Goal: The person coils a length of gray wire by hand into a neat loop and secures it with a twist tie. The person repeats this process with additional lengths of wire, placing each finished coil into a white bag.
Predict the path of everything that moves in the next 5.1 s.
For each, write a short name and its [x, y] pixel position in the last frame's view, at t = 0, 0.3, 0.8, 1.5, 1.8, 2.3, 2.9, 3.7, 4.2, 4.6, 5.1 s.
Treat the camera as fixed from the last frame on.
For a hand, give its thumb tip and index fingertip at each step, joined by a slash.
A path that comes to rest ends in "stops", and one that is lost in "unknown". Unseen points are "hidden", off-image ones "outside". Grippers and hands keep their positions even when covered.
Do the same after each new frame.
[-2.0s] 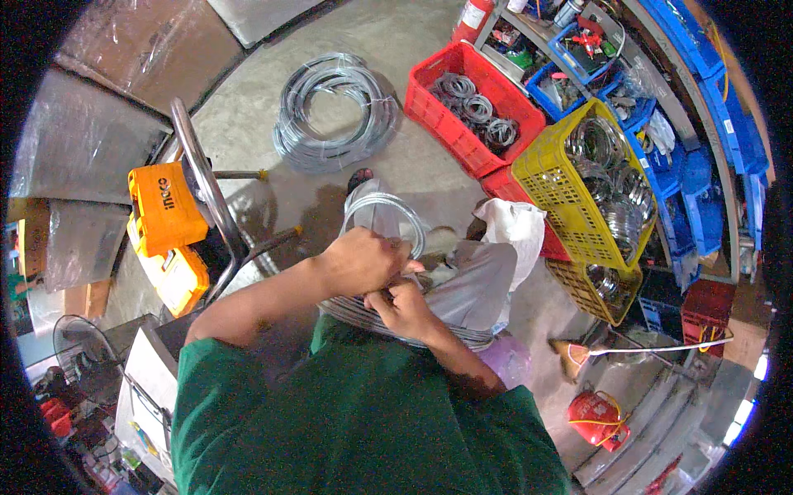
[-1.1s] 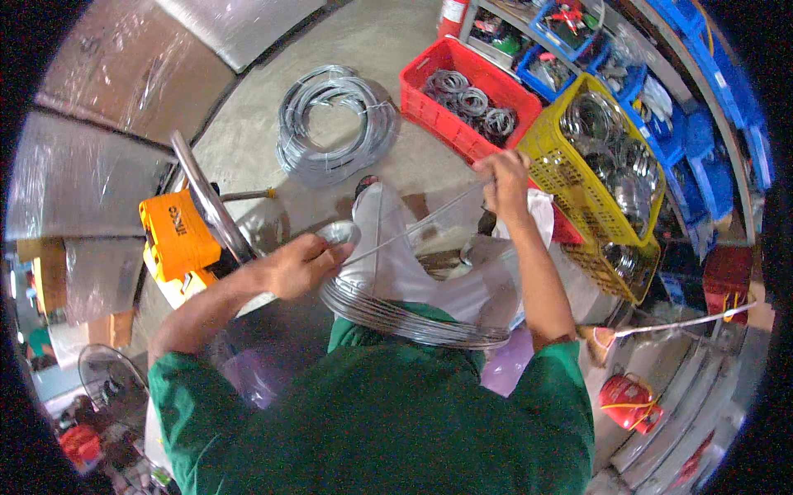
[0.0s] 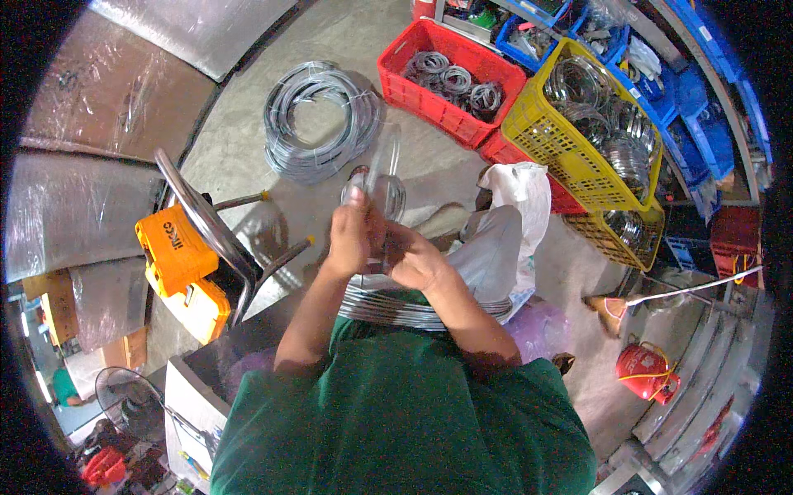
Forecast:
gray wire coil: [378, 204] [399, 212] [355, 206] [399, 199] [407, 203] [413, 211] [347, 156] [414, 192] [392, 234] [419, 236] [425, 249]
left hand: [358, 191]/[372, 233] [381, 210]/[382, 243] [293, 176]/[306, 228] [339, 167]/[351, 213] [353, 172]/[367, 215] [380, 186]/[391, 228] [296, 139]/[308, 172] [342, 177]/[372, 214] [381, 199]/[420, 205] [402, 197]/[423, 215] [417, 221]/[412, 228]
right hand: [389, 217]/[363, 221] [395, 238]/[391, 250] [497, 212]/[499, 217] [434, 217]/[402, 207] [440, 220]/[410, 217] [408, 221]/[395, 231] [385, 318]/[392, 310] [431, 227]/[413, 223] [417, 224]/[417, 210] [430, 209]/[420, 170] [436, 229]/[436, 189]

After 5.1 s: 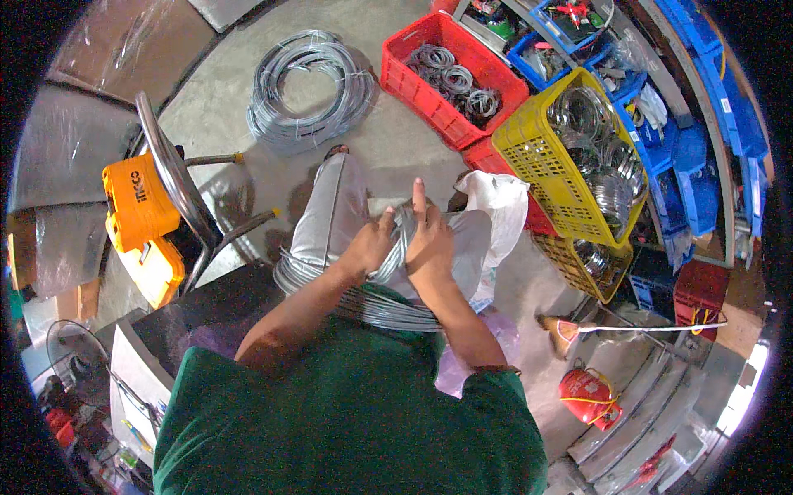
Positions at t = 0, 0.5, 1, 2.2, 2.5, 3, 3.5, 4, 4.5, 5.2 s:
gray wire coil: [396, 245] [406, 261] [399, 276] [403, 324] [397, 290] [400, 289] [399, 297] [384, 306] stops
left hand: [394, 216]/[385, 221] [406, 220]/[393, 227] [400, 271]/[396, 243] [391, 312]/[394, 303] [381, 247]/[386, 269] [371, 240]/[393, 269] [367, 282]/[382, 263] [356, 313]/[368, 301] [366, 291]/[369, 277] [368, 272]/[370, 259]
right hand: [411, 227]/[420, 187] [421, 242]/[437, 240] [419, 274]/[428, 280] [456, 290]/[446, 304] [451, 266]/[459, 254] [417, 279]/[427, 262] [419, 284]/[429, 276] [405, 298]/[414, 297] [410, 300]/[417, 295] [412, 303]/[420, 295]

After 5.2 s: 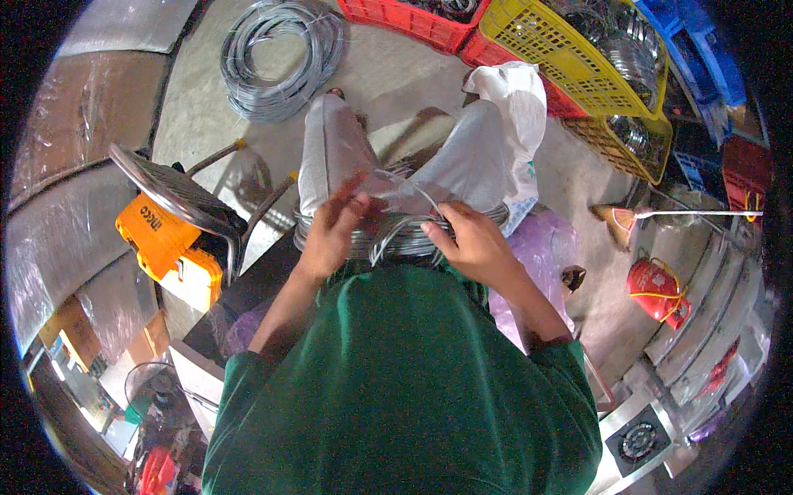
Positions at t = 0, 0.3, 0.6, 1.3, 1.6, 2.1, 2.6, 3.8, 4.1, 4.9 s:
gray wire coil: [406, 239] [417, 237] [399, 206] [400, 206] [401, 210] [398, 211] [405, 213] [402, 129] outside outside
left hand: [372, 205]/[374, 190] [400, 229]/[402, 212] [361, 177]/[377, 174] [378, 174]/[379, 169] [382, 167]/[391, 158] [376, 185]/[397, 192] [395, 186]/[403, 208] [323, 153]/[332, 152] [353, 204]/[354, 190] [373, 228]/[369, 218]
right hand: [430, 225]/[439, 212] [443, 208]/[443, 204] [481, 146]/[456, 146] [425, 162]/[412, 168] [423, 158]/[398, 175] [449, 127]/[429, 142] [433, 190]/[452, 175] [405, 84]/[410, 97] [412, 32]/[419, 43] [430, 225]/[434, 217]

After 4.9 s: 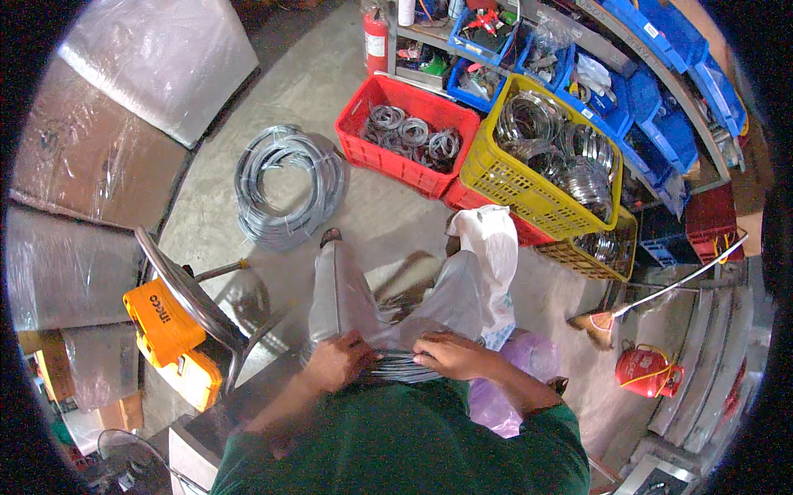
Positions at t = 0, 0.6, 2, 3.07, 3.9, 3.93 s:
gray wire coil: hidden [383, 340] [316, 284] [282, 319] [323, 313] [322, 313]
left hand: [371, 361]/[368, 353] [368, 351]/[363, 341] [332, 306]/[328, 291] [335, 303]/[321, 303] [317, 314]/[297, 291] [316, 315]/[295, 291]
right hand: [417, 360]/[420, 353] [412, 345]/[417, 335] [387, 298]/[385, 241] [341, 314]/[339, 290] [350, 322]/[355, 322] [349, 325]/[355, 328]

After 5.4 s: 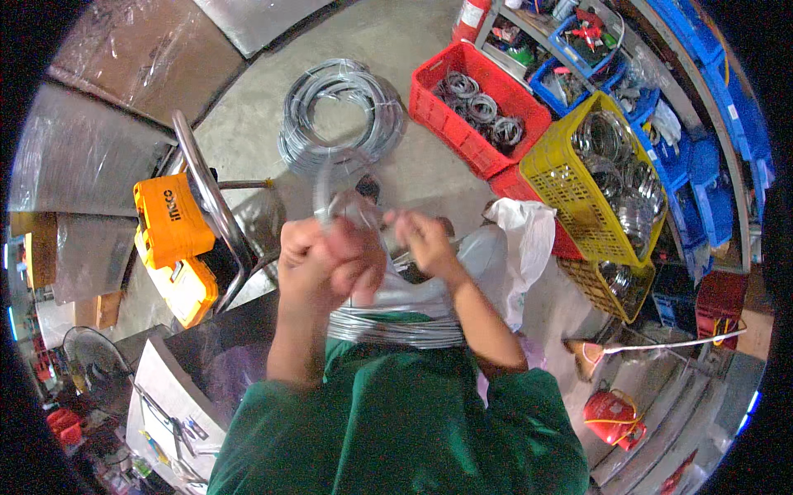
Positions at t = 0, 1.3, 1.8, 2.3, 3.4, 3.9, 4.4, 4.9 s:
gray wire coil: [347, 198] [365, 231] [366, 188] [359, 229] [334, 250] [186, 207] [56, 207] [381, 208]
left hand: [357, 248]/[370, 246] [350, 226]/[362, 274] [397, 226]/[376, 227] [389, 262]/[380, 255] [249, 227]/[261, 294] [102, 221]/[121, 277] [38, 245]/[38, 251] [324, 178]/[330, 226]
right hand: [395, 224]/[385, 219] [406, 199]/[390, 188] [370, 292]/[369, 288] [398, 279]/[400, 268] [405, 218]/[391, 215] [434, 191]/[436, 190] [485, 189]/[481, 197] [456, 171]/[455, 188]

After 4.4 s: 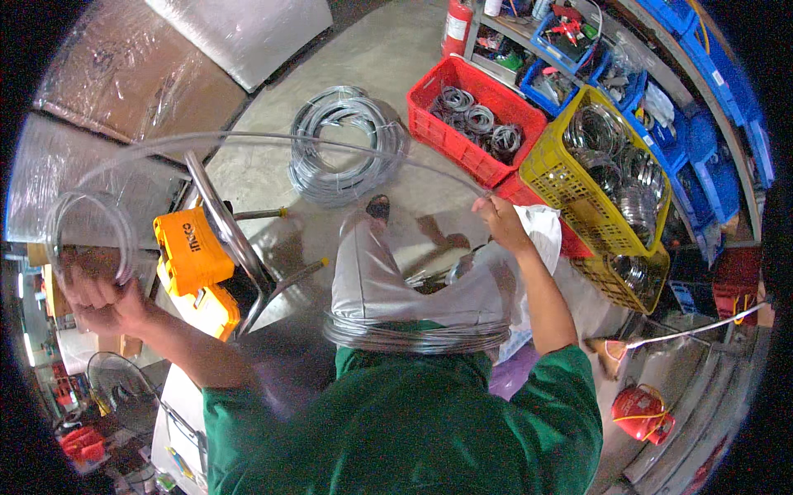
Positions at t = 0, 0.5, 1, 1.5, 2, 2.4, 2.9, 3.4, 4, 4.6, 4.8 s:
gray wire coil: [92, 238] [375, 227] [361, 252] [371, 240] [383, 237] [281, 187] [287, 179] [374, 204] [404, 221] [373, 213] [321, 160]
left hand: [72, 270]/[72, 274] [321, 205]/[328, 245] [315, 226]/[317, 262] [334, 225]/[347, 260] [357, 224]/[366, 256] [249, 183]/[263, 203] [240, 182]/[244, 213] [319, 191]/[317, 234] [353, 198]/[362, 239] [325, 182]/[345, 215] [285, 156]/[308, 178]
right hand: [479, 199]/[477, 207] [445, 186]/[444, 201] [398, 217]/[396, 223] [384, 251]/[361, 251] [384, 254]/[371, 251] [460, 317]/[456, 314] [548, 293]/[549, 296] [473, 211]/[463, 210] [448, 223]/[434, 229] [421, 269]/[415, 243] [400, 352]/[391, 333]

